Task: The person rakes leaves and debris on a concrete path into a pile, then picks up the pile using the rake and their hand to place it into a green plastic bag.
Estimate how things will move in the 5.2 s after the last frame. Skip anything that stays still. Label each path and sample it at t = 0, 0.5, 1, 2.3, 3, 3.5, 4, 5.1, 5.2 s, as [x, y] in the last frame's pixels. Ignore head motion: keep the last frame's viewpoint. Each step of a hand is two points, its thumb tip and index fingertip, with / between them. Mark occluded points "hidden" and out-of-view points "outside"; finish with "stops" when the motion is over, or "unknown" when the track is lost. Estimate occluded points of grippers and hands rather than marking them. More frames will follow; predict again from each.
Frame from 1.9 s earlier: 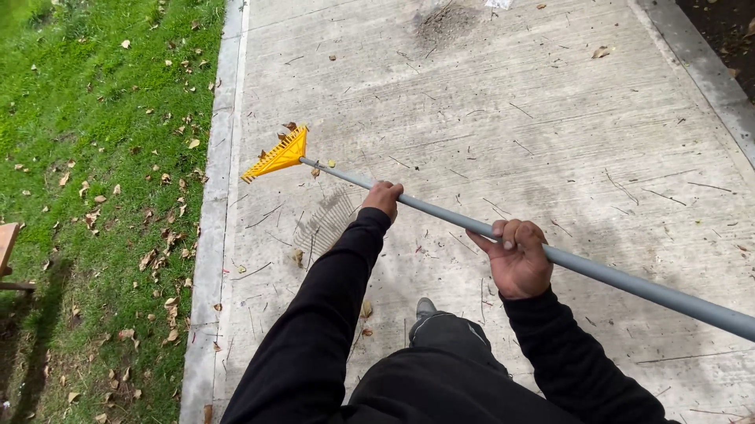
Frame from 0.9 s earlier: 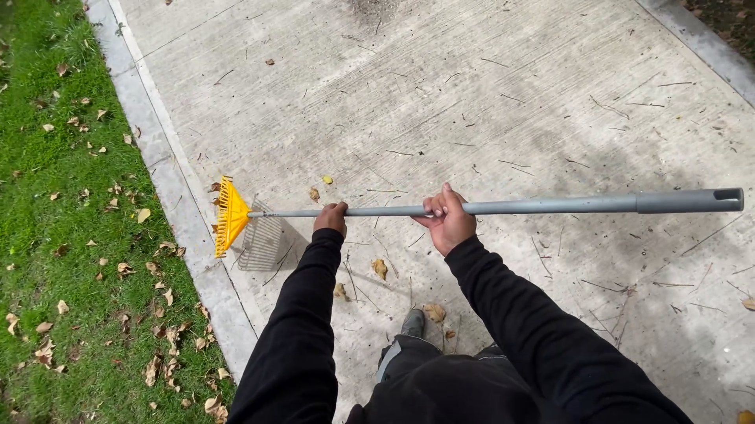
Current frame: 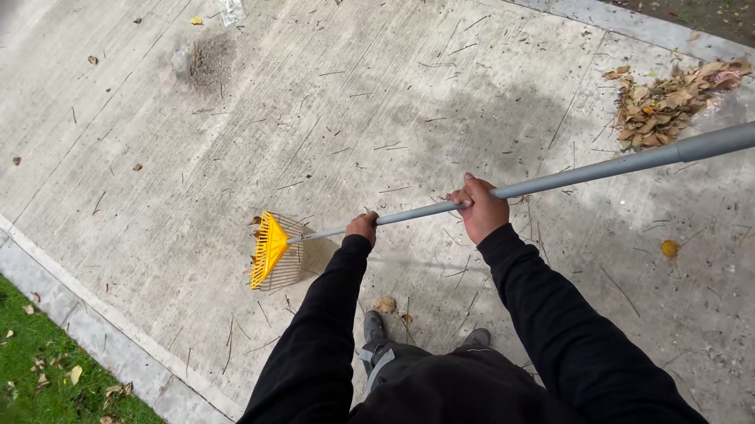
yellow rake with gray handle: [399, 217] [573, 204] [740, 154] outside outside outside outside outside outside
small pile of dry leaves: [661, 106] [661, 106] [661, 106] [661, 106] outside outside outside outside outside
clear plastic container: [720, 114] [720, 114] [720, 114] [720, 114] [720, 114] outside hidden outside outside
red and white checkered wrapper: [725, 75] [725, 75] [725, 75] [725, 75] [725, 75] outside outside outside outside
left hand: [376, 221]/[377, 220] [516, 211]/[516, 204] [658, 174]/[655, 169] outside outside outside outside outside outside
right hand: [469, 176]/[475, 197] [706, 164]/[710, 188] outside outside outside outside outside outside outside

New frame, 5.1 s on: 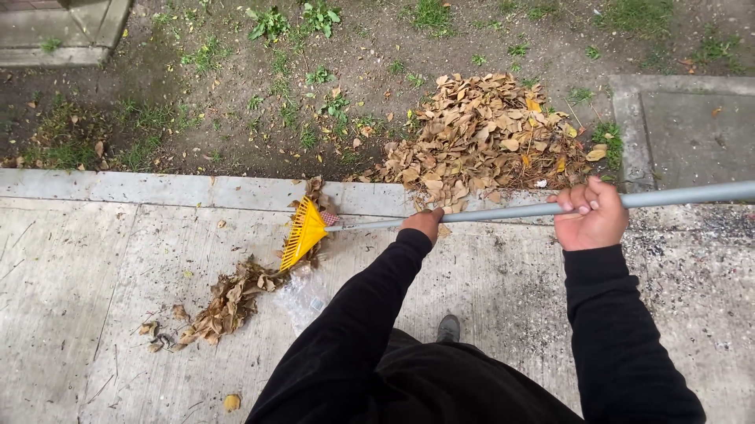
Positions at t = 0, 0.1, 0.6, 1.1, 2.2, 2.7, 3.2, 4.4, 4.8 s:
yellow rake with gray handle: [455, 217] [465, 216] [403, 189] [536, 204] [301, 242] [146, 277] [95, 303] [285, 236] [282, 239]
small pile of dry leaves: [242, 294] [245, 295] [249, 273] [310, 271] [211, 332] [178, 305] [168, 308] [203, 306] [196, 325]
red and white checkered wrapper: [329, 218] [339, 218] [330, 211] [396, 215] [377, 236] stops
left hand: [434, 220]/[439, 217] [443, 219]/[448, 217] [382, 195]/[387, 193] [504, 209]/[510, 204] [284, 246]/[288, 241] [148, 293]/[150, 290] [115, 316]/[114, 308] [290, 244]/[288, 242] [283, 247]/[284, 240]
right hand: [597, 177]/[601, 204] [617, 175]/[620, 204] [492, 163]/[498, 181] [704, 172]/[706, 196] [394, 184]/[406, 202] [158, 245]/[171, 254] [79, 254]/[101, 259] [323, 144]/[342, 156] [353, 133]/[372, 152]

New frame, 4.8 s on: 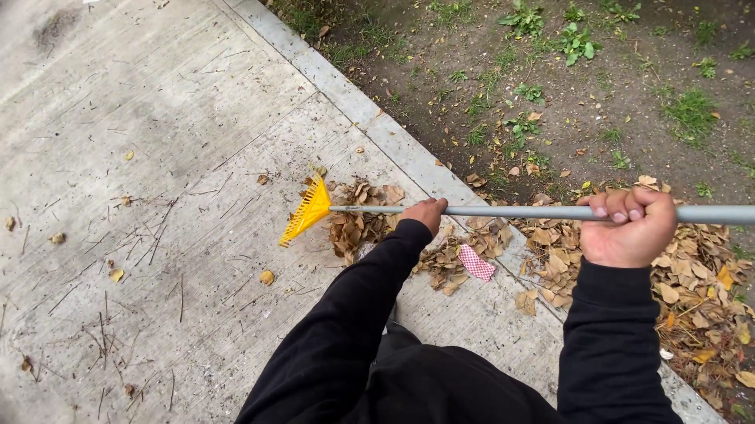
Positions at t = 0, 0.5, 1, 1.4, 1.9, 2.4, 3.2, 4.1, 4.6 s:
yellow rake with gray handle: [458, 211] [329, 154] [388, 158] [509, 204] [464, 205] [381, 185] [472, 225] [522, 217] [463, 181]
small pile of dry leaves: [360, 220] [333, 175] [333, 175] [393, 198] [370, 202] [333, 201] [381, 207] [451, 243] [451, 243]
left hand: [436, 214]/[440, 210] [317, 161]/[317, 156] [375, 170]/[373, 168] [490, 213]/[483, 209] [457, 217]/[451, 213] [389, 188]/[382, 189] [451, 236]/[445, 231] [492, 224]/[488, 218] [441, 185]/[439, 181]
right hand: [642, 188]/[641, 217] [364, 132]/[369, 148] [437, 132]/[442, 148] [630, 192]/[628, 214] [591, 198]/[586, 221] [389, 159]/[391, 173] [542, 200]/[542, 218] [643, 231]/[634, 251] [516, 170]/[509, 186]

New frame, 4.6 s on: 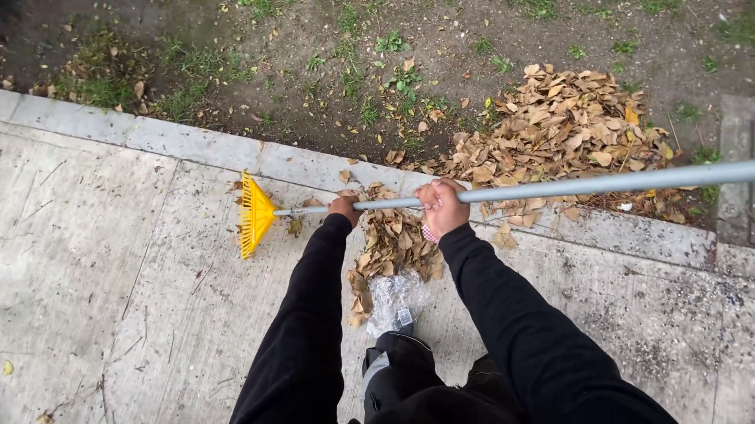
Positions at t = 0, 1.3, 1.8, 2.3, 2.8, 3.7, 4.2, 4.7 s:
yellow rake with gray handle: [387, 204] [709, 309] [505, 316] [528, 301] [746, 246] [640, 221] [726, 183] outside
small pile of dry leaves: [389, 241] [475, 276] [417, 284] [439, 284] [551, 232] [551, 196] [576, 195] [734, 160]
clear plastic container: [396, 304] [396, 304] [399, 318] [401, 332] [494, 296] [509, 277] stops
red and white checkered wrapper: [429, 234] [429, 234] [429, 234] [429, 234] [571, 254] [594, 238] [567, 220] [629, 224]
left hand: [365, 209]/[361, 204] [645, 298]/[634, 293] [469, 306]/[461, 302] [492, 303]/[482, 301] [671, 243]/[659, 247] [575, 228]/[568, 224] [653, 202]/[644, 199] outside
right hand: [438, 182]/[442, 202] outside [639, 310]/[645, 332] [627, 268]/[640, 285] outside outside outside outside

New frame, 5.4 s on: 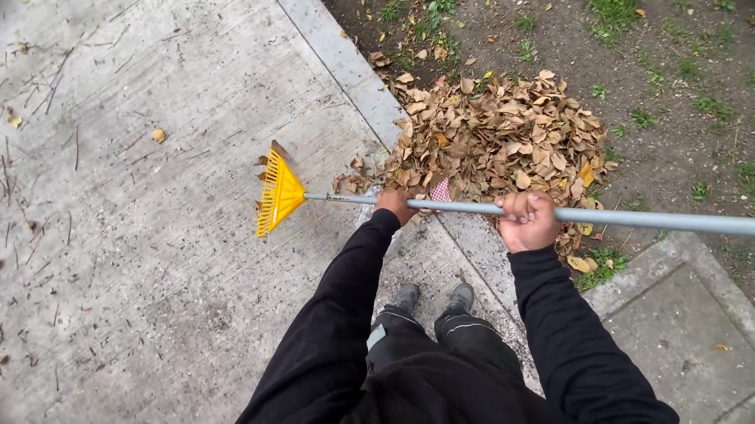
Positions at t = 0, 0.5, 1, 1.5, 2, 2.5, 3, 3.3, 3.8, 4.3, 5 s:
yellow rake with gray handle: [441, 206] [570, 219] outside [672, 197] [499, 133] [293, 76] [183, 42] [132, 62] [152, 81] [276, 108] [427, 34]
small pile of dry leaves: [419, 159] [453, 163] [601, 125] [468, 131] stops
clear plastic container: [375, 212] [434, 232] [596, 248] [481, 244] stops
red and white checkered wrapper: [440, 192] [440, 192] [637, 205] [535, 198] [496, 196] stops
left hand: [418, 210]/[412, 205] [529, 227]/[522, 222] [742, 240]/[732, 237] [613, 200]/[602, 194] [474, 147]/[466, 142] [283, 91]/[283, 82] [178, 65]/[183, 56] [138, 82]/[143, 77] [167, 99]/[168, 98] [279, 119]/[280, 117] [405, 82]/[404, 72]
right hand: [535, 194]/[535, 215] [710, 216]/[711, 233] outside outside [659, 78]/[657, 101] [364, 20]/[372, 48] outside/[220, 15] [131, 19]/[144, 38] [148, 42]/[150, 54] [316, 78]/[319, 99] outside

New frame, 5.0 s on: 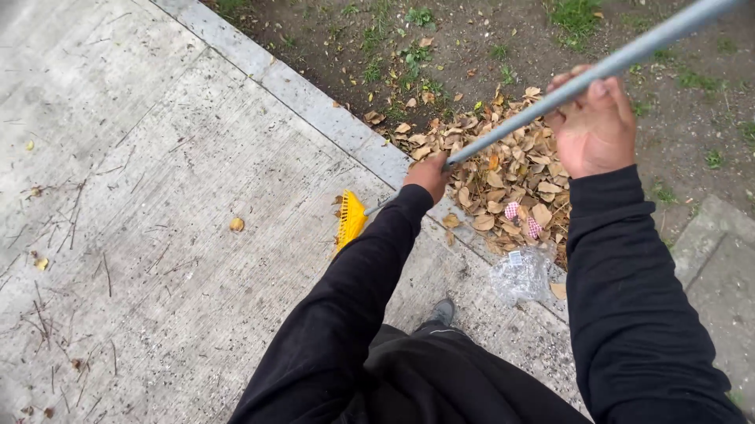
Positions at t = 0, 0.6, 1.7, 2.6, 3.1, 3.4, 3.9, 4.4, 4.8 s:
yellow rake with gray handle: [481, 143] [112, 225] [157, 96] outside outside [217, 13] [218, 86] [212, 131] [187, 134]
left hand: [450, 171]/[445, 161] [129, 216]/[141, 239] [74, 25]/[77, 49] outside outside outside [206, 5]/outside [211, 97]/[211, 87] [180, 124]/[190, 113]
right hand: [595, 83]/[585, 80] [253, 242]/[252, 205] [260, 165]/[271, 170] [173, 29]/[178, 45] [223, 66]/[224, 80] [216, 86]/[214, 97] [203, 135]/[203, 143] [185, 159]/[181, 163] [183, 147]/[179, 146]

